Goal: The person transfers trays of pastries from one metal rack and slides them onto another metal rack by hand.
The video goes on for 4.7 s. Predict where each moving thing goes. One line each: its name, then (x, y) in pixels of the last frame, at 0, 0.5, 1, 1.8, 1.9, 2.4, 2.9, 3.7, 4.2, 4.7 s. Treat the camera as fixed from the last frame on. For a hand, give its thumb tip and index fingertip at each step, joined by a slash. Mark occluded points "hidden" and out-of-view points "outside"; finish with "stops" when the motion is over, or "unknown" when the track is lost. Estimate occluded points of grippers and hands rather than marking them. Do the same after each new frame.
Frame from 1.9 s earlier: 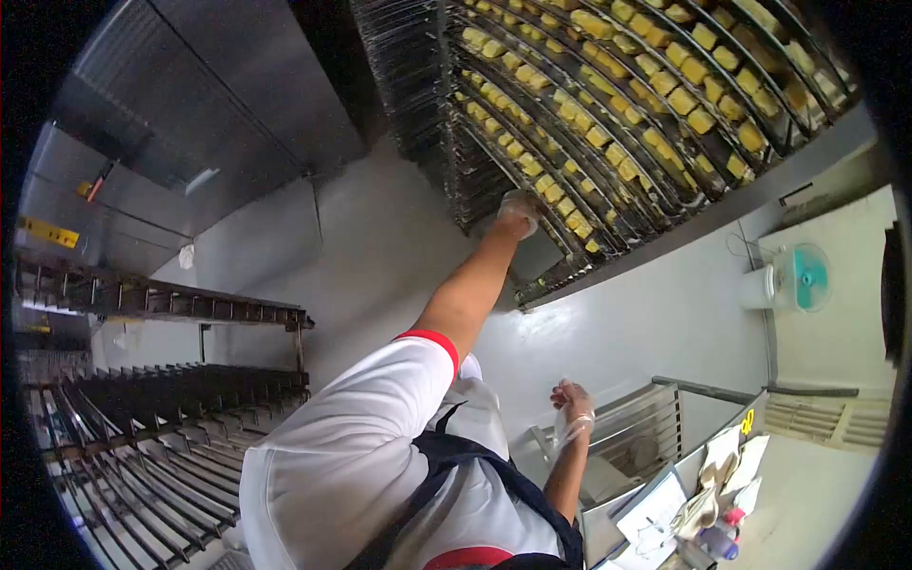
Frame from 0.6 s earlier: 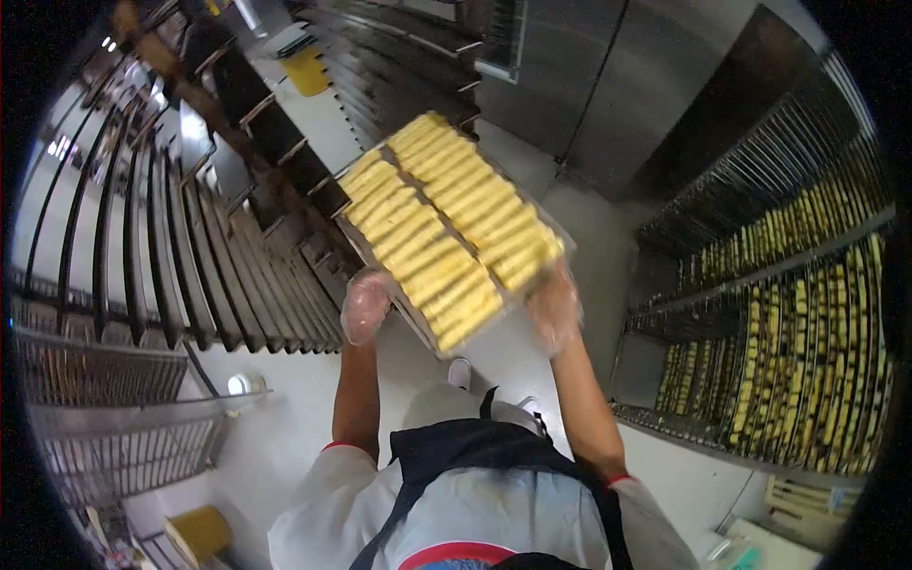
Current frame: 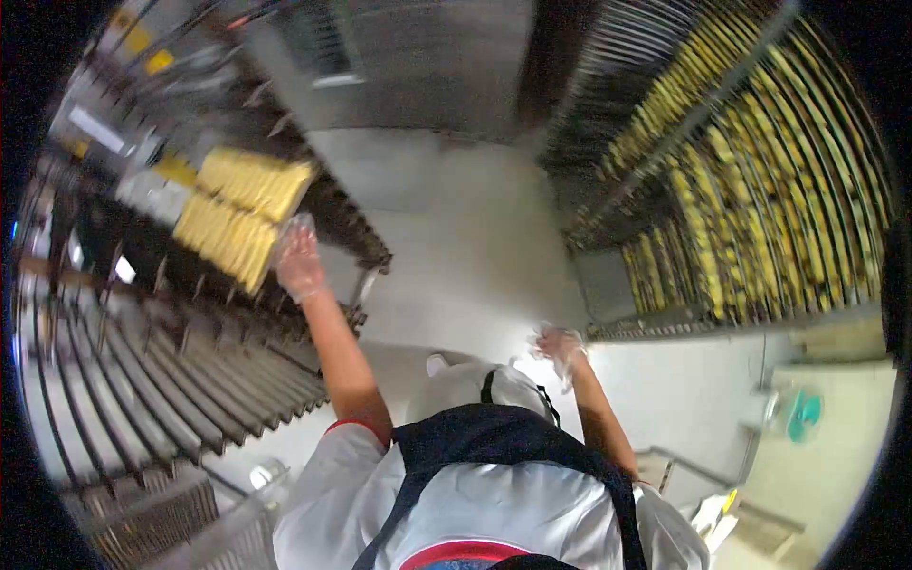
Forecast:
metal tray of yellow pastries: (242, 214) (283, 212) stops
metal tray of yellow pastries: hidden (692, 243) (639, 250) (303, 242) (282, 229) (219, 203) stops
left hand: (286, 248)/(289, 231) (686, 268)/(689, 263) (569, 283)/(582, 274) (288, 371)/(270, 332) (278, 345)/(279, 313) (254, 241)/(263, 234) (259, 232)/(266, 230) (284, 238)/(293, 228) (441, 225)/(461, 227) (560, 269)/(567, 273)
right hand: (547, 332)/(540, 331) (666, 371)/(656, 372) (720, 317)/(697, 298) (423, 217)/(410, 219) (391, 193)/(376, 197) (309, 86)/(324, 76) (273, 96)/(266, 83) (516, 218)/(515, 222) (545, 340)/(548, 324) (589, 368)/(588, 362)

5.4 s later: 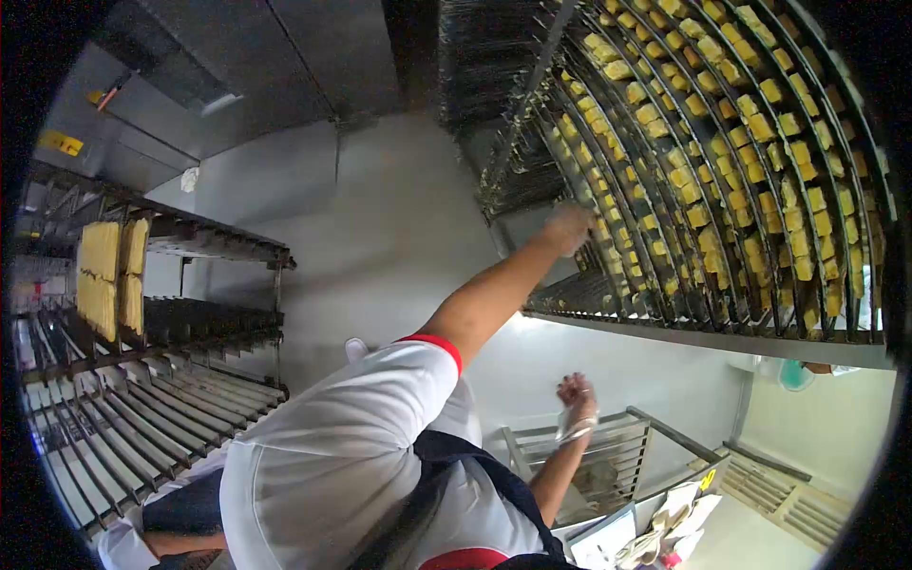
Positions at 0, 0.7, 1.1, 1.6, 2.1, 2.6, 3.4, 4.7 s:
metal tray of yellow pastries: (587, 214) (235, 247) (163, 245) (98, 260) (513, 192) stops
metal tray of yellow pastries: hidden hidden hidden hidden (624, 208) (612, 194) (431, 181) (500, 188)
left hand: (572, 240)/(577, 234) (184, 372)/(185, 374) (118, 378)/(100, 371) (94, 310)/(97, 290) (553, 177)/(564, 183) (595, 228)/(597, 209) (343, 301)/(353, 304) (758, 169)/(757, 158)
right hand: (588, 377)/(573, 374) (287, 297)/(275, 280) (164, 236)/(162, 230) (320, 287)/(327, 290) (470, 314)/(468, 307) (622, 340)/(613, 337) (551, 217)/(543, 206) (684, 233)/(680, 232)

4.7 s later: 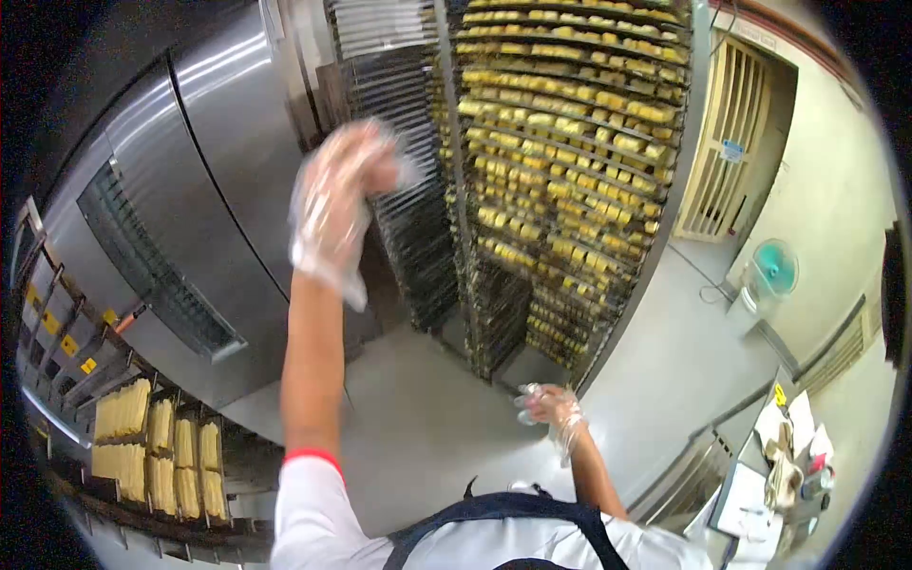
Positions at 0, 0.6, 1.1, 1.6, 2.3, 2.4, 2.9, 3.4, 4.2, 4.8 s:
metal tray of yellow pastries: hidden outside outside outside (65, 317) (65, 343) (41, 344) (45, 350) (42, 358) (42, 358)
metal tray of yellow pastries: hidden hidden hidden hidden hidden hidden hidden hidden (593, 73) (223, 349)
left hand: (472, 150)/(468, 134) outside outside unknown
right hand: (570, 389)/(567, 389) (705, 348)/(697, 351) (783, 174)/(767, 175) unknown

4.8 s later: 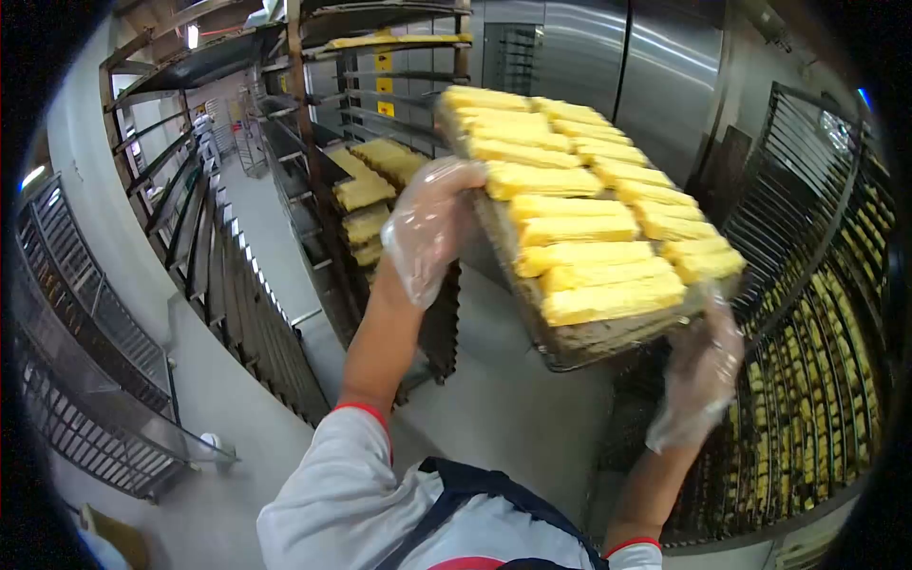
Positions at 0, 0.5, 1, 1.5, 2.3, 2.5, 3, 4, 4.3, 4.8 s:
metal tray of yellow pastries: (587, 217) (416, 86) (378, 84) stops
left hand: (470, 189)/(479, 166) (320, 103)/(344, 99) (378, 101)/(373, 98) (409, 164)/(406, 166) (392, 254)/(397, 254) (378, 267)/(385, 268) (369, 284)/(377, 287) (800, 363)/(797, 375) unknown
right hand: (719, 308)/(704, 279) (479, 69)/(476, 84) (466, 32)/(475, 26) (499, 34)/(503, 26) (439, 173)/(439, 171) (425, 182)/(426, 179) (384, 60)/(419, 32) (624, 525)/(633, 526) outside unknown

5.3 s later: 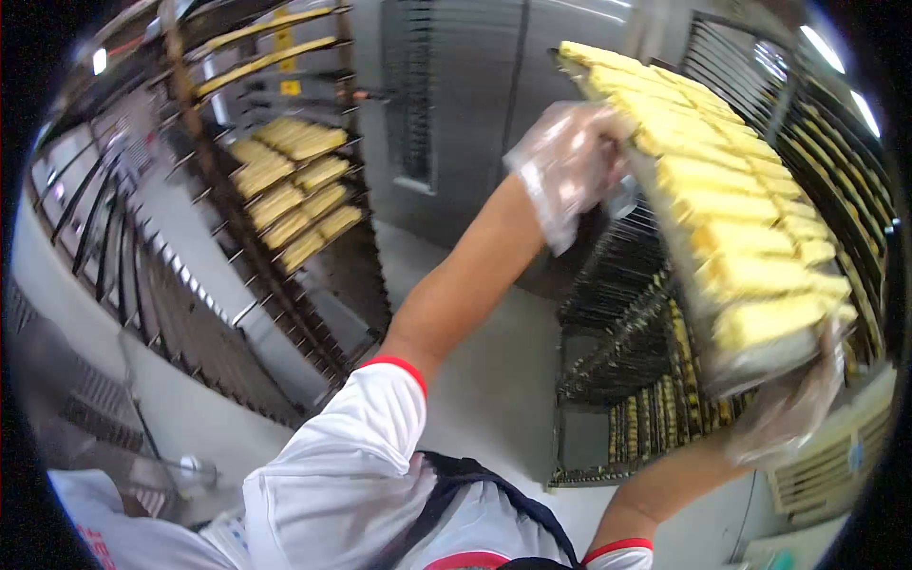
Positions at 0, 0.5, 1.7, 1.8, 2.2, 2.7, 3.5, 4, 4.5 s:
metal tray of yellow pastries: (720, 207) (353, 154) (271, 95) stops
metal tray of yellow pastries: hidden hidden hidden hidden (847, 157) (693, 64) (303, 143) (287, 129) (286, 127)
left hand: (623, 136)/(621, 136) (231, 155)/(241, 141) unknown
right hand: (814, 344)/(836, 314) (446, 155)/(444, 147) (677, 473)/(671, 473) (678, 475)/(669, 476) (859, 445)/(851, 428) (838, 213)/(811, 180) (342, 131)/(342, 143) (547, 459)/(543, 457) (616, 494)/(610, 494)

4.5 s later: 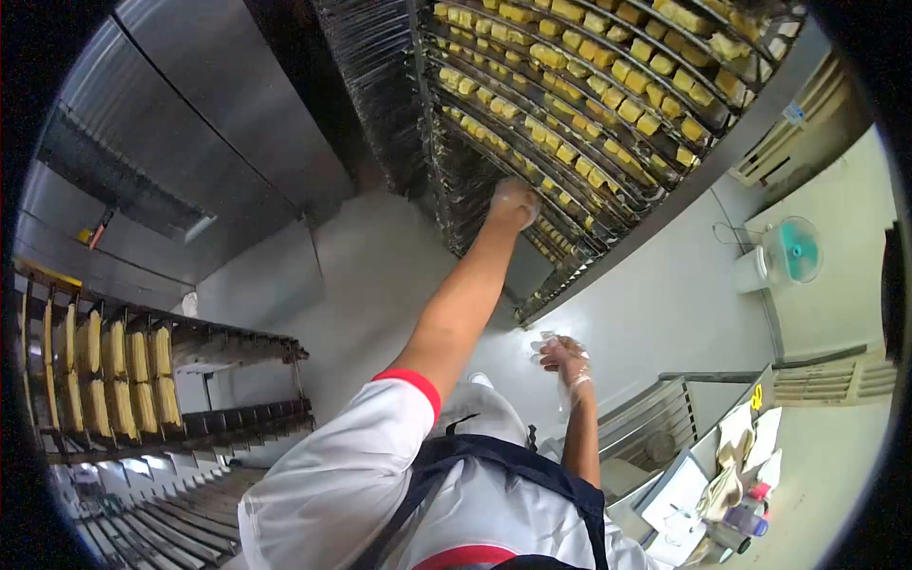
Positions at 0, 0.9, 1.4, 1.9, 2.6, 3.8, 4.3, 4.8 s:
metal tray of yellow pastries: (520, 168) (259, 357) (211, 380) (190, 376) stops
metal tray of yellow pastries: (530, 131) hidden hidden hidden (527, 166) (218, 376) (209, 374) (208, 373)
left hand: (531, 181)/(537, 177) (269, 430)/(265, 428) (241, 418)/(239, 407) (228, 359)/(235, 347) (527, 190)/(533, 189) (266, 413)/(262, 412) (214, 397)/(216, 388) (257, 358)/(261, 357)
right hand: (555, 341)/(551, 340) (320, 325)/(306, 332) (222, 346)/(232, 354) (470, 362)/(469, 368) (602, 318)/(592, 323) (240, 343)/(237, 357) (419, 347)/(417, 330) (509, 396)/(513, 406)

